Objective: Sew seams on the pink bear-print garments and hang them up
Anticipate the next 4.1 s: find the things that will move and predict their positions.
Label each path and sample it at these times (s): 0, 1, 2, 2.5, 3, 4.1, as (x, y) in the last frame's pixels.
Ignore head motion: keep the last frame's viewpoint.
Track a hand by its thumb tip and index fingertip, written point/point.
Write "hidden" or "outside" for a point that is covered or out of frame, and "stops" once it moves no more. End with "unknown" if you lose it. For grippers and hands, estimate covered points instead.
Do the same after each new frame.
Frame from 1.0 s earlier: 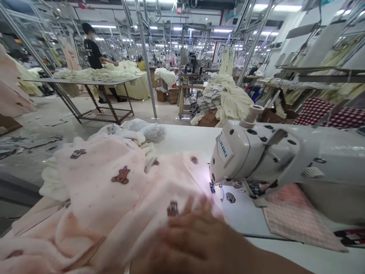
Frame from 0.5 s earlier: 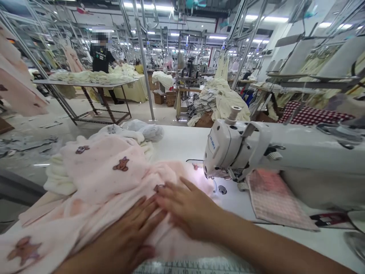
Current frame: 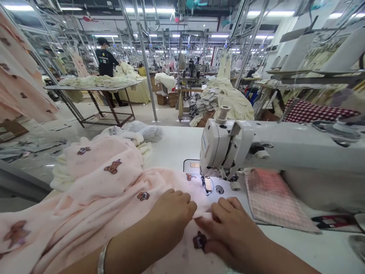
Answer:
pink bear-print garment: (114, 205) (157, 183) (137, 173) (137, 172) (134, 185) (146, 167)
left hand: (185, 215)/(189, 218) (209, 239)/(210, 229) (202, 206)/(206, 193) (199, 191)/(199, 187) unknown
right hand: (202, 242)/(199, 226) (219, 208)/(211, 208) unknown

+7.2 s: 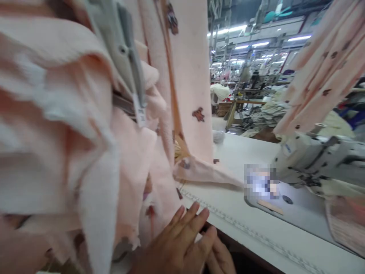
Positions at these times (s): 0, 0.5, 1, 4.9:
pink bear-print garment: (108, 175) (216, 184) (227, 196) (208, 170)
left hand: (207, 267)/(220, 240) (202, 121)/(194, 120) (211, 205)/(211, 187) (231, 196)/(233, 182)
right hand: (202, 251)/(197, 256) outside/(299, 240) outside outside

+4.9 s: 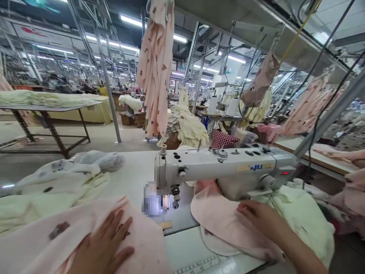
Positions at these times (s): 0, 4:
pink bear-print garment: (80, 236) (96, 240)
rounded pink bear-print fabric piece: (231, 222) (218, 215)
left hand: (123, 248)/(128, 221) (159, 237)/(159, 218)
right hand: (237, 205)/(238, 211) (181, 251)/(175, 254)

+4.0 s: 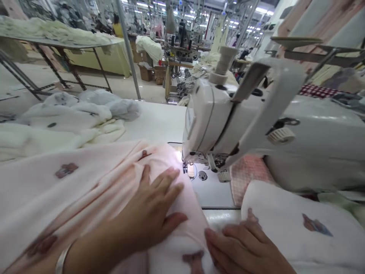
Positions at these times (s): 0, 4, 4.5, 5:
pink bear-print garment: (103, 198) (22, 223) (58, 216) (67, 208)
left hand: (183, 211)/(183, 187) (170, 176)/(174, 176) (195, 207)/(189, 180) (187, 190)/(182, 185)

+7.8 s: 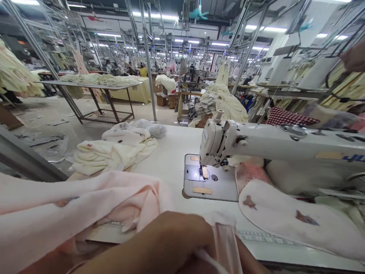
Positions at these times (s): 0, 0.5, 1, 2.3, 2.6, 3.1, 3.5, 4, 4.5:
pink bear-print garment: hidden (86, 208) (124, 202) (138, 188) (142, 191) (144, 186) (151, 177) (144, 177) (145, 165)

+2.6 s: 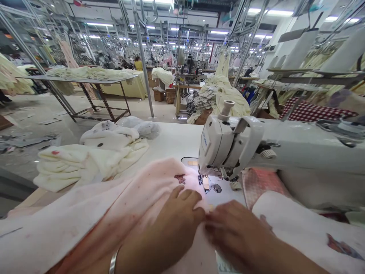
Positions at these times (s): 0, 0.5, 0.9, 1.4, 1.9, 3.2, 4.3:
pink bear-print garment: (120, 217) (122, 210) (133, 195) (125, 193) (127, 176) (136, 184) (142, 180)
left hand: (196, 216)/(201, 215) (199, 201)/(204, 200) (197, 181)/(196, 184) (190, 176)/(195, 176) unknown
right hand: (214, 230)/(206, 227) (210, 239)/(199, 235) (206, 212)/(197, 205) (203, 213)/(211, 210) (220, 187)/(212, 188) (210, 216)/(208, 223) (208, 204)/(201, 204)

